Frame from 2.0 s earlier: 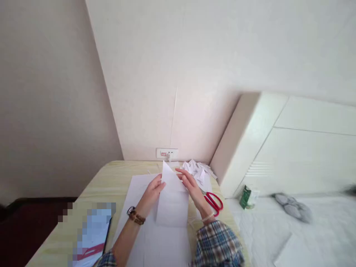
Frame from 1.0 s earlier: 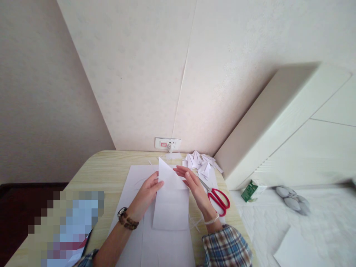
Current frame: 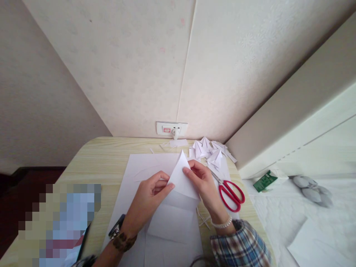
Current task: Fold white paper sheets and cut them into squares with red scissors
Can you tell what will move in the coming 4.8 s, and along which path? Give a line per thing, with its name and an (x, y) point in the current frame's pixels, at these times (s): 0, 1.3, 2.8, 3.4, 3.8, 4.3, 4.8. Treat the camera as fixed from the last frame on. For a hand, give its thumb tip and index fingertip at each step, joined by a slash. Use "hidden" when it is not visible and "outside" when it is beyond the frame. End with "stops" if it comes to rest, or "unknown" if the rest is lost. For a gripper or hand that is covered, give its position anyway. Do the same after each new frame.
white folded paper sheet: (176, 202) (166, 194) (173, 187) (172, 196) (164, 205) (159, 180) (179, 172)
left hand: (177, 187)/(171, 188) (166, 176)/(158, 178) (158, 170)/(145, 155) (155, 171)/(145, 151) (159, 170)/(157, 170) (136, 164)/(132, 158) (163, 175)/(158, 167)
right hand: (183, 168)/(186, 175) (179, 174)/(179, 180) (188, 170)/(181, 167) (184, 175)/(177, 171) (176, 181)/(176, 177) (189, 173)/(189, 167) (208, 159)/(211, 150)

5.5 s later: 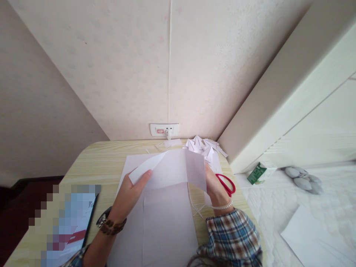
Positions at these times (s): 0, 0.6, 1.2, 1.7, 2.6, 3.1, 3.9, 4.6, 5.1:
white folded paper sheet: (172, 168) (170, 175) (166, 176) (168, 179) (168, 184) (167, 179) (167, 184) (168, 175) (164, 177)
left hand: (153, 170)/(152, 166) (128, 163)/(164, 162) (163, 182)/(161, 171) (161, 178)/(163, 170) (164, 179)/(163, 175) (159, 172)/(159, 175) (162, 177)/(162, 180) (160, 178)/(158, 164) (158, 175)/(158, 175)
right hand: (190, 157)/(183, 161) (181, 166)/(179, 165) (170, 170)/(170, 169) (176, 184)/(180, 177) (173, 176)/(173, 174) (172, 166)/(171, 168) (173, 186)/(174, 178) (188, 163)/(181, 158) (188, 166)/(177, 170)

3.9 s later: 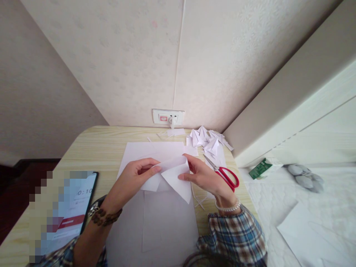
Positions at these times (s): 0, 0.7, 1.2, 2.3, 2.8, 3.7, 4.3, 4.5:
white folded paper sheet: (170, 175) (171, 165) (167, 168) (161, 184) (160, 172) (164, 157) stops
left hand: (165, 167)/(165, 170) (163, 168)/(160, 153) (160, 165)/(160, 165) (165, 170)/(167, 163) (158, 160)/(159, 157) (160, 162)/(158, 160) (165, 168)/(163, 162) (165, 170)/(163, 161)
right hand: (176, 177)/(177, 169) (195, 153)/(187, 148) (194, 157)/(183, 161) (179, 168)/(160, 160) (181, 170)/(175, 139) (176, 156)/(177, 162) (176, 158)/(179, 166) (178, 158)/(179, 165)

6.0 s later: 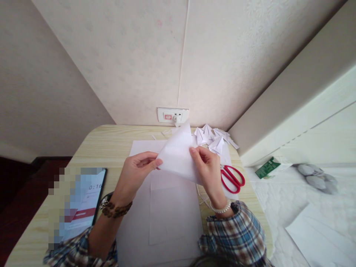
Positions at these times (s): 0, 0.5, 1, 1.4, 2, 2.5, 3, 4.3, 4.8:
white folded paper sheet: (179, 155) (174, 155) (173, 156) (175, 165) (171, 171) (170, 181) (164, 185) (169, 156) (174, 150)
left hand: (164, 160)/(163, 160) (154, 156)/(154, 154) (160, 158)/(157, 155) (164, 164)/(160, 162) (166, 165)/(164, 156) (163, 164)/(159, 159) (150, 151)/(148, 156) (149, 151)/(149, 152) (151, 151)/(151, 152)
right hand: (191, 147)/(197, 163) (185, 151)/(189, 164) (184, 156)/(191, 168) (180, 163)/(189, 174) (175, 176)/(185, 185) (175, 177)/(186, 185) (170, 180)/(180, 187) (198, 144)/(188, 140) (185, 154)/(180, 159)

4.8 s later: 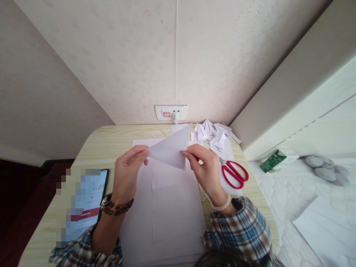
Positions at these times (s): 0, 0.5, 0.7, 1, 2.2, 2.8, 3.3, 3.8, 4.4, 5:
white folded paper sheet: (172, 149) (169, 162) (168, 158) (169, 159) (172, 151) (167, 163) (163, 175) (159, 185) (159, 184) (171, 158)
left hand: (150, 151)/(150, 151) (149, 152)/(144, 150) (147, 152)/(139, 153) (149, 152)/(141, 153) (145, 148)/(147, 142) (159, 158)/(157, 152) (159, 158)/(156, 163) unknown
right hand: (184, 153)/(180, 158) (187, 163)/(171, 157) (191, 149)/(186, 139) (181, 150)/(181, 148) (183, 150)/(190, 160) (172, 162)/(180, 171) (170, 171)/(180, 176) (167, 179)/(177, 183) (167, 180)/(178, 184) (178, 154)/(186, 164)

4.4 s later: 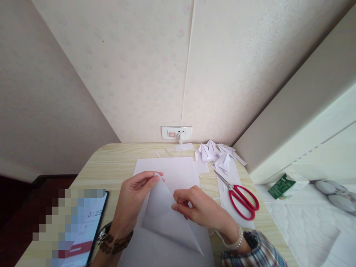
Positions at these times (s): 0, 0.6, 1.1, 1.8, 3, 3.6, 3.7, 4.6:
white folded paper sheet: (164, 212) (177, 181) (175, 180) (174, 178) (192, 161) (190, 162) (189, 163) (171, 198)
left hand: (161, 176)/(161, 178) (159, 174)/(157, 172) (157, 173)/(154, 185) (168, 179)/(169, 181) (183, 189)/(180, 196) (177, 188)/(174, 190) (176, 187)/(173, 189) (157, 171)/(163, 163)
right hand: (173, 207)/(185, 213) (185, 177)/(193, 189) (183, 178)/(190, 190) (185, 177)/(188, 190) (200, 168)/(202, 180) (199, 170)/(200, 183) (197, 171)/(199, 183) (187, 185)/(176, 185)

